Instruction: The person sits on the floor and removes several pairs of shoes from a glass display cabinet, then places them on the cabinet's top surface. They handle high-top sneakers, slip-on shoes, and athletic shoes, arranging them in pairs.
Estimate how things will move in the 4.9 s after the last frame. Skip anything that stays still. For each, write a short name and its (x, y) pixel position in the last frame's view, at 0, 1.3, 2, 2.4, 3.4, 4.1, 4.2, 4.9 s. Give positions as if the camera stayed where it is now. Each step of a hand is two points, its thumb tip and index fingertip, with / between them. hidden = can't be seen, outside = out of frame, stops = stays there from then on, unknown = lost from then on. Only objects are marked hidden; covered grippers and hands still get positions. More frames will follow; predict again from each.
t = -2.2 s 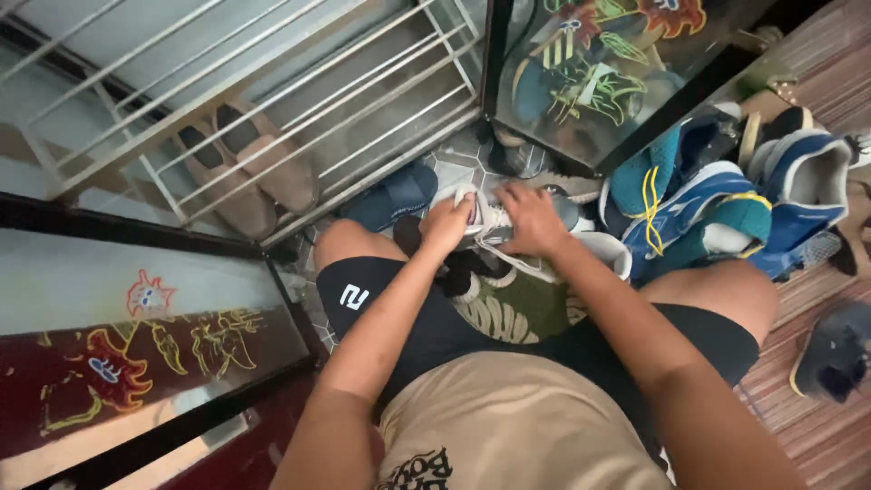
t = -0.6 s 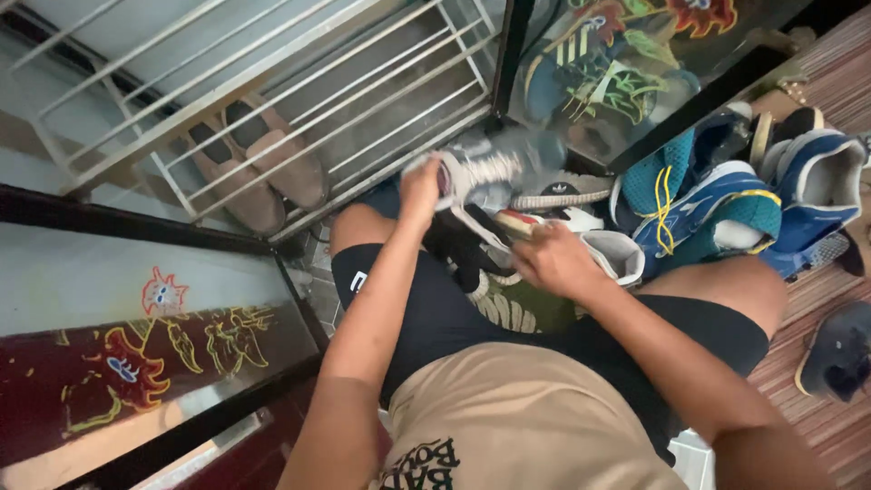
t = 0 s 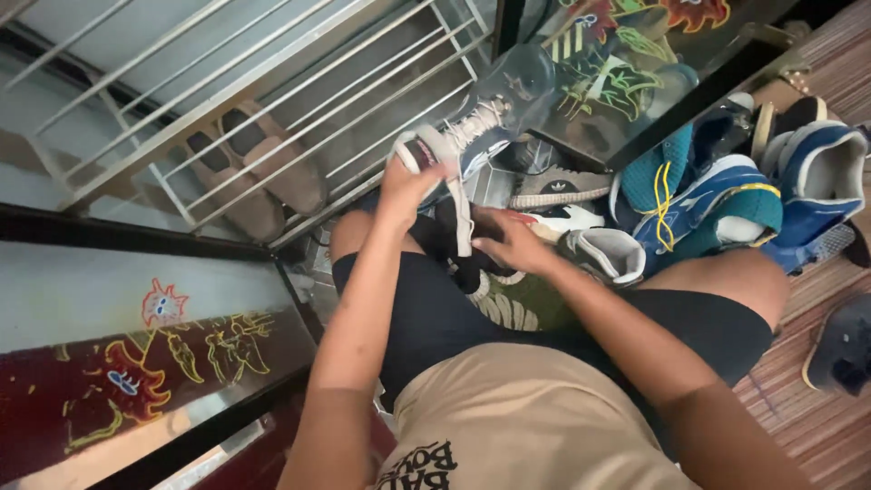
grey high-top sneaker: (476, 125) (504, 183) (514, 166) (514, 194) (513, 235) (504, 232) (506, 240) (537, 220)
grey high-top sneaker: (603, 259) (603, 259) (603, 259) (603, 259) (601, 282) (620, 275) (620, 274) (619, 222)
left hand: (445, 165)/(435, 143) (472, 190)/(459, 174) (486, 220)/(482, 186) (492, 236)/(503, 206) (503, 229)/(511, 210) (500, 206)/(503, 190) (511, 210)/(516, 196) (542, 209)/(550, 190)
right hand: (478, 248)/(478, 211) (490, 256)/(490, 231) (516, 166)/(515, 168) (510, 184)/(494, 170) (591, 270)/(608, 245) (586, 288)/(614, 253) (591, 272)/(625, 245) (610, 213)/(635, 204)

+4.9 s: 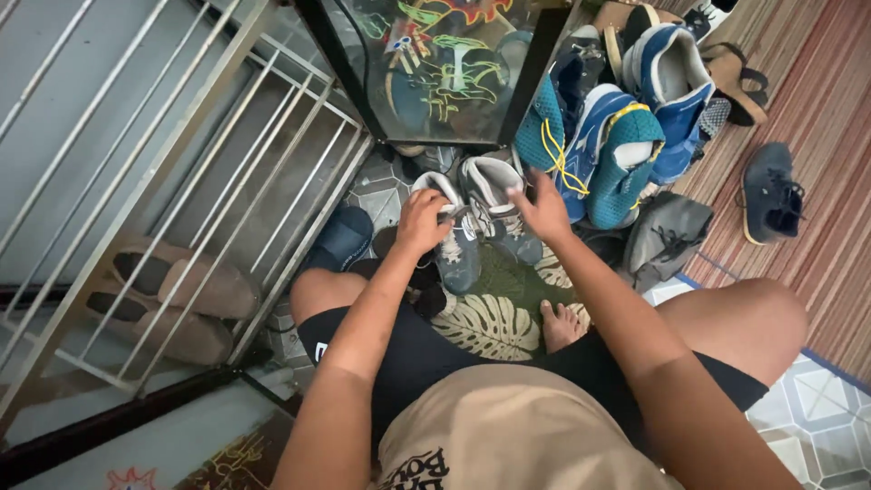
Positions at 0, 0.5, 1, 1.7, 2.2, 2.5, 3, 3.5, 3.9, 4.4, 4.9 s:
grey high-top sneaker: (452, 234) (457, 232) (437, 236) (410, 221) (406, 214) (391, 204) (387, 194) (409, 219) (426, 221) (446, 266) (185, 205)
grey high-top sneaker: (504, 211) (514, 235) (514, 235) (514, 235) (514, 235) (514, 235) (514, 235) (514, 235) (507, 221) (520, 188) hidden
left hand: (451, 222)/(447, 203) (446, 208)/(438, 198) (408, 210)/(396, 204) (418, 242)/(405, 235) (422, 239)/(411, 231) (425, 224)/(392, 220) (402, 211)/(369, 204) (429, 240)/(400, 231) (443, 242)/(419, 230) (465, 304)/(413, 283) (243, 372)/(23, 292)
right hand: (510, 193)/(531, 171) (485, 262)/(502, 223) (465, 274)/(476, 215) (439, 274)/(458, 217) (430, 267)/(454, 213) (427, 257)/(438, 203) (472, 263)/(477, 239) (508, 271)/(546, 228) (507, 264)/(535, 229) (556, 271)/(589, 201) (761, 301)/(784, 87)

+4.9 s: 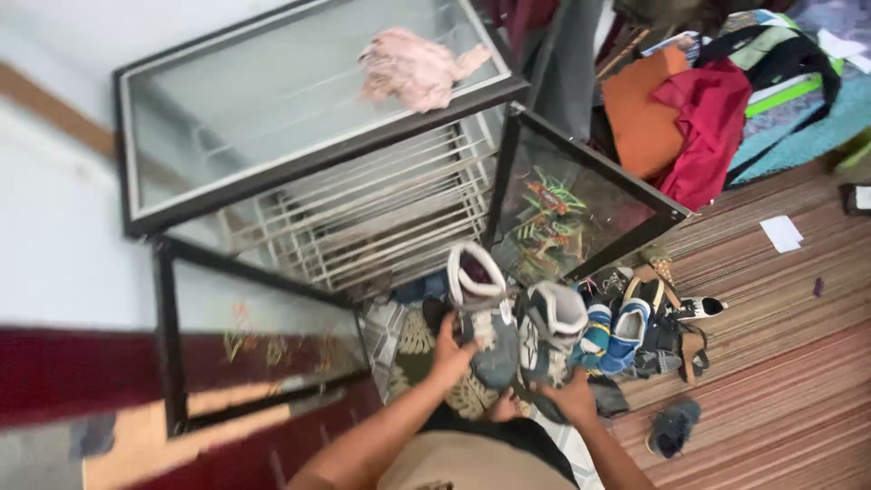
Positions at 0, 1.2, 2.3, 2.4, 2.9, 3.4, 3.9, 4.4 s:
grey high-top sneaker: (486, 320) (217, 21) (136, 41) (155, 51) (139, 34) (96, 25) (97, 19) (57, 35)
grey high-top sneaker: (550, 343) (382, 118) outside outside outside outside outside (129, 6)
left hand: (480, 340)/(459, 308) (235, 62)/(230, 48) (170, 83)/(161, 76) (185, 95)/(179, 93) (182, 76)/(157, 80) (206, 100)/(142, 85) (211, 96)/(140, 80) (228, 175)/(179, 162)
right hand: (533, 386)/(573, 366) (431, 221)/(460, 163) (204, 75)/(227, 28) (227, 96)/(254, 34) (236, 94)/(247, 35) (229, 88)/(237, 32) (225, 85)/(241, 32) (277, 167)/(269, 129)

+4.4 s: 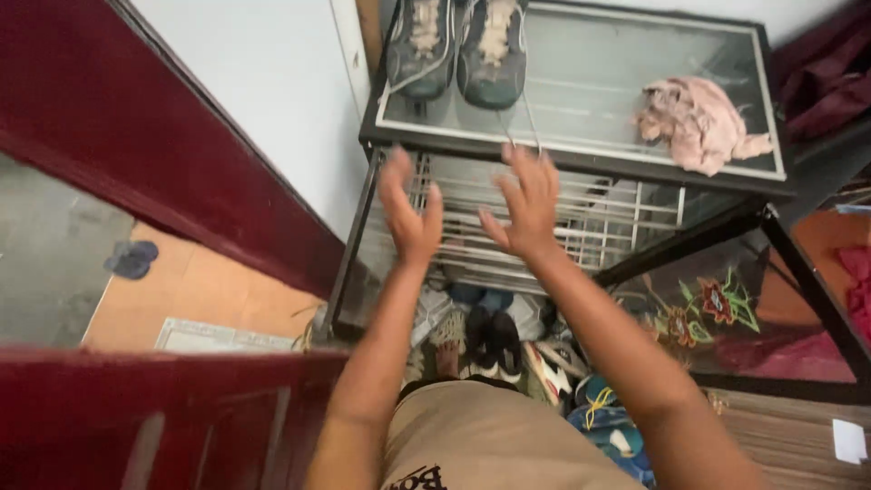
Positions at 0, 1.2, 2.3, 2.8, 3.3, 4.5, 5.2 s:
brown slip-on shoe: hidden (425, 216) (425, 216) (425, 216) (425, 205) (447, 301) (499, 153)
brown slip-on shoe: hidden (451, 216) (451, 216) (451, 216) (457, 204) (525, 313) (618, 173)
left hand: (433, 186)/(403, 157) (462, 357)/(456, 330) (451, 268)/(438, 263) (428, 230)/(431, 236) (429, 231)/(428, 232) (425, 352)/(428, 338) (467, 236)/(472, 227)
right hand: (482, 204)/(499, 172) (582, 371)/(590, 356) (485, 270)/(492, 267) (471, 228)/(472, 231) (476, 237)/(473, 243) (548, 360)/(542, 357) (633, 243)/(617, 235)

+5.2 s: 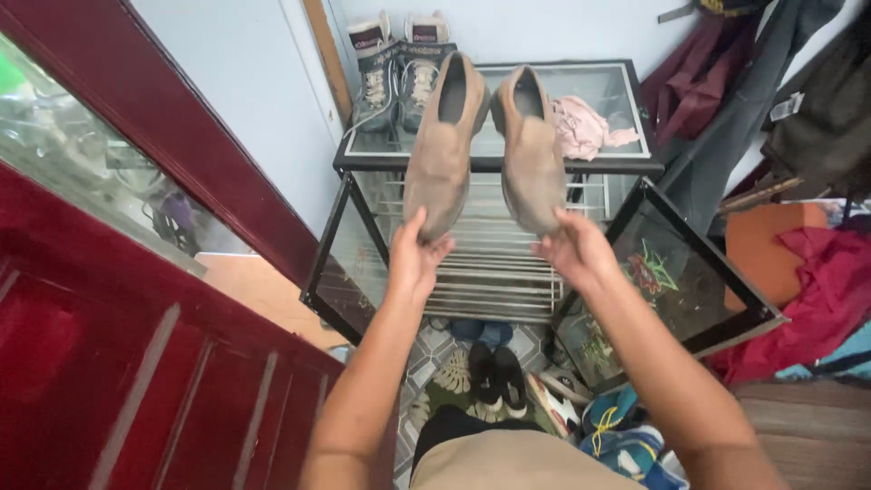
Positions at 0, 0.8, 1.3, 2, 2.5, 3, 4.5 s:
brown slip-on shoe: (442, 150) (483, 119) (487, 105) (481, 115) (473, 119) (469, 111) (480, 108)
brown slip-on shoe: (532, 152) (532, 122) (530, 112) (529, 121) (529, 117) (529, 117) (523, 123)
left hand: (420, 214)/(429, 213) (481, 154)/(475, 174) (499, 104)/(481, 91) (502, 113)/(489, 103) (496, 124)/(478, 112) (488, 107)/(481, 107) (542, 98)/(534, 102)
right hand: (559, 212)/(549, 212) (542, 156)/(558, 166) (525, 118)/(538, 97) (513, 101)/(525, 86) (463, 156)/(488, 129) (466, 152)/(487, 144) (511, 161)/(560, 126)

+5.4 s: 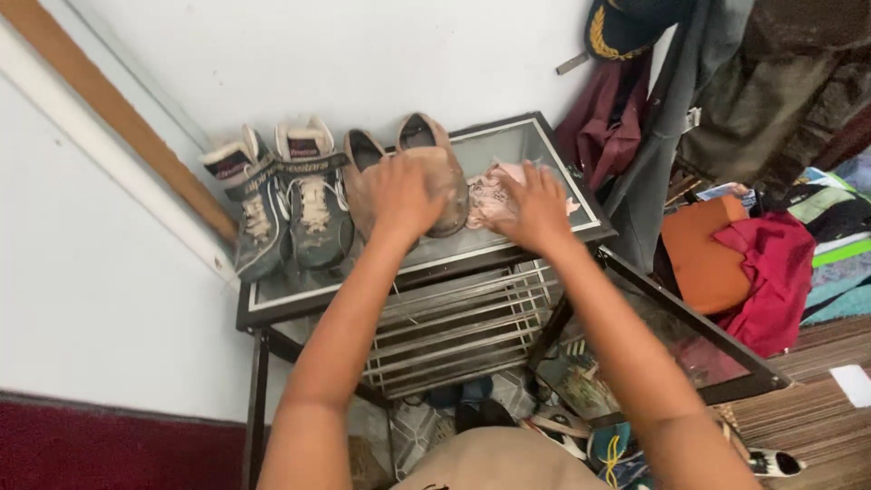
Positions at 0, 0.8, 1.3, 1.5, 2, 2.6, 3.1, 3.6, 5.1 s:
crumpled pink cloth: (506, 196) (511, 188) (546, 197) (499, 230) (507, 146) (506, 150) (514, 195) (493, 165) (509, 198)
left hand: (449, 195)/(422, 168) (428, 236)/(404, 211) (443, 250)/(410, 218) (446, 254)/(414, 219) (446, 252)/(415, 220) (439, 242)/(412, 216) (434, 240)/(407, 217) (435, 246)/(408, 214) (441, 226)/(431, 202)
right hand: (484, 221)/(496, 173) (521, 197)/(511, 188) (559, 217)/(554, 196) (507, 249)/(506, 222) (515, 144)/(513, 136) (526, 159)/(512, 144) (531, 221)/(516, 195) (497, 173)/(499, 154) (514, 219)/(512, 201)

